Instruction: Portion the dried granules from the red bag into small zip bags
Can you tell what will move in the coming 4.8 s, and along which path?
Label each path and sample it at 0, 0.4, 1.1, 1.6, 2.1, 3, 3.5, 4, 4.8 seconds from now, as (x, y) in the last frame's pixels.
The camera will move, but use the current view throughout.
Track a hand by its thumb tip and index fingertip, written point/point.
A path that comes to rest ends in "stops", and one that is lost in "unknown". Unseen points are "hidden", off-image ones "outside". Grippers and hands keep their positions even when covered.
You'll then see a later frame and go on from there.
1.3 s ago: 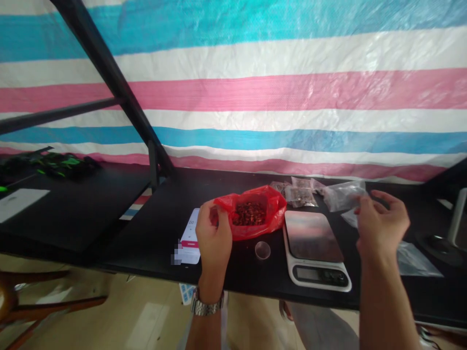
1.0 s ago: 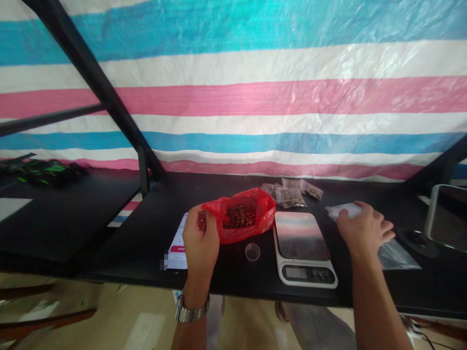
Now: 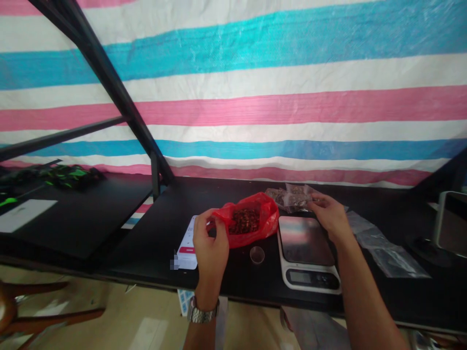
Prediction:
red plastic bag of dried granules: (247, 220) (243, 212) (243, 212) (243, 212) (243, 212) (245, 219) (237, 223) (243, 222) (244, 219)
small clear zip bag: (298, 197) (292, 207) (265, 224) (263, 219) (270, 220) (268, 202) (251, 208) (247, 213) (285, 199)
left hand: (220, 215)/(218, 212) (260, 220)/(262, 224) (268, 220)/(265, 235) (268, 219)/(266, 233) (268, 222)/(273, 234) (229, 215)/(224, 203) (221, 217)/(220, 207) (230, 216)/(235, 208) (223, 218)/(228, 208)
right hand: (306, 201)/(308, 197) (304, 204)/(304, 198) (266, 225)/(264, 227) (267, 222)/(268, 231) (276, 211)/(275, 219) (273, 201)/(280, 194) (256, 207)/(258, 191) (256, 207)/(249, 200) (302, 191)/(299, 186)

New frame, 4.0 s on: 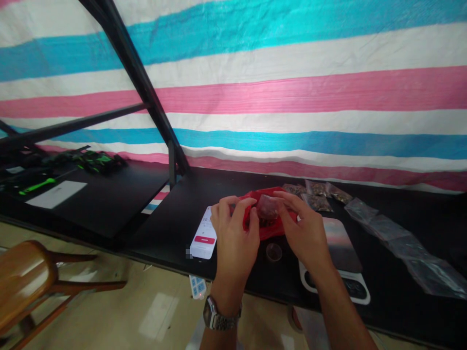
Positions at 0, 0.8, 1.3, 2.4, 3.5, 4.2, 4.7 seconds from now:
red plastic bag of dried granules: (264, 216) (263, 214) (264, 212) (277, 209) (277, 209) (259, 217) (260, 216)
small clear zip bag: (267, 207) (310, 195) (366, 214) hidden (363, 211) stops
small clear zip bag: (318, 202) (318, 202) (318, 202) (320, 193) (283, 210) (265, 206) (268, 205)
left hand: (250, 208)/(255, 201) (241, 210)/(246, 200) (237, 208)/(242, 200) (265, 213)/(274, 210) (272, 214)/(278, 226) (235, 209)/(237, 199) (232, 208)/(237, 200)
right hand: (277, 201)/(270, 193) (333, 187)/(329, 182) (383, 214)/(393, 205) (337, 188)/(332, 198) (296, 202)/(287, 198) (275, 207)/(269, 200) (282, 208)/(269, 199)

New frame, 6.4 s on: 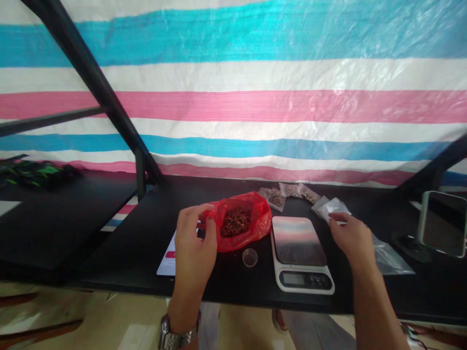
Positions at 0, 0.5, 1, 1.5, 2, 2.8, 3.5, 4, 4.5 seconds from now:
small clear zip bag: (309, 194) (309, 194) (311, 193) (292, 187) (259, 216) (261, 222) (260, 211) (246, 212) (243, 209)
left hand: (209, 216)/(213, 208) (213, 215)/(216, 207) (214, 217)/(215, 207) (258, 227)/(265, 223) (254, 218)/(250, 229) (276, 230)/(271, 248) (250, 215)/(251, 226) (217, 216)/(211, 209) (210, 216)/(210, 207)
right hand: (333, 219)/(328, 217) (330, 218)/(328, 213) (307, 202)/(304, 203) (306, 199)/(297, 197) (283, 222)/(272, 221) (266, 221)/(261, 229) (268, 208)/(264, 201) (255, 211)/(256, 204) (254, 209)/(250, 205)

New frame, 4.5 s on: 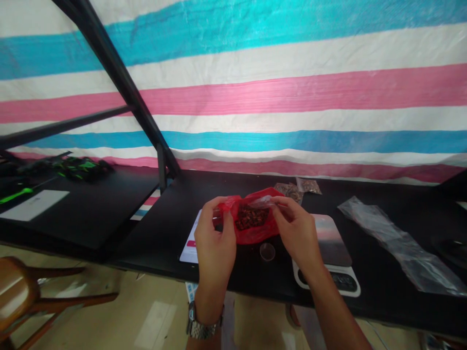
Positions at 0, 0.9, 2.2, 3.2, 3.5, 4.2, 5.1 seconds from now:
small clear zip bag: (261, 202) (360, 210) hidden hidden (352, 209) stops
small clear zip bag: (309, 186) (309, 186) (307, 182) (296, 221) (304, 222) (283, 220) (265, 211)
left hand: (228, 208)/(229, 199) (223, 207)/(223, 199) (209, 210)/(219, 207) (254, 227)/(270, 233) (290, 224)/(291, 230) (267, 215)/(273, 225) (235, 209)/(235, 198)
right hand: (272, 203)/(268, 199) (371, 207)/(379, 203) (301, 180)/(303, 185) (315, 211)/(318, 195) (305, 223)/(310, 204) (302, 204)/(303, 200) (273, 203)/(272, 203)

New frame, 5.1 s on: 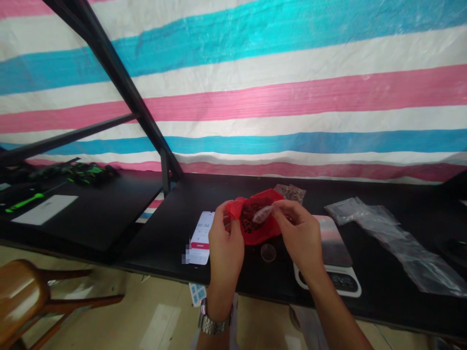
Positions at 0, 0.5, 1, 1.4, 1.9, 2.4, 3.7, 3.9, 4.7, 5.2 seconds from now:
small clear zip bag: (263, 213) (266, 214) (259, 209) (257, 210) (266, 205) (348, 206) (352, 206) (351, 214) stops
left hand: (236, 211)/(235, 201) (251, 226)/(253, 209) (248, 213)/(251, 211) (245, 212)/(248, 211) (252, 211)/(258, 208) (252, 215)/(261, 210) (239, 214)/(250, 215) (237, 213)/(249, 215) (228, 216)/(241, 217) (239, 214)/(251, 216)
right hand: (272, 205)/(271, 205) (275, 206)/(279, 206) (275, 209)/(276, 212) (278, 220)/(272, 219) (279, 213)/(276, 197) (351, 204)/(367, 196) (334, 210)/(327, 208) (300, 202)/(293, 196) (302, 201)/(299, 205) (304, 199)/(301, 199)

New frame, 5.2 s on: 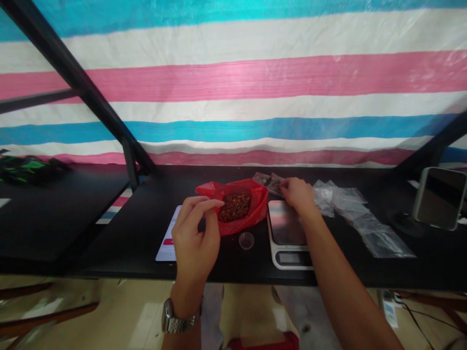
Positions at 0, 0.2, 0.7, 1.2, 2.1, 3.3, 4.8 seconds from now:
small clear zip bag: (277, 184) (278, 184) (279, 186) (286, 175) (254, 207) (252, 194) (232, 202)
left hand: (210, 205)/(224, 206) (214, 205)/(227, 206) (231, 208)/(245, 207) (252, 210)/(261, 205) (259, 199)/(254, 212) (253, 211)/(250, 224) (209, 199)/(200, 195)
right hand: (282, 186)/(280, 187) (285, 188)/(283, 191) (280, 193)/(281, 187) (289, 182)/(291, 180) (265, 203)/(261, 199) (271, 193)/(271, 201) (243, 202)/(237, 195)

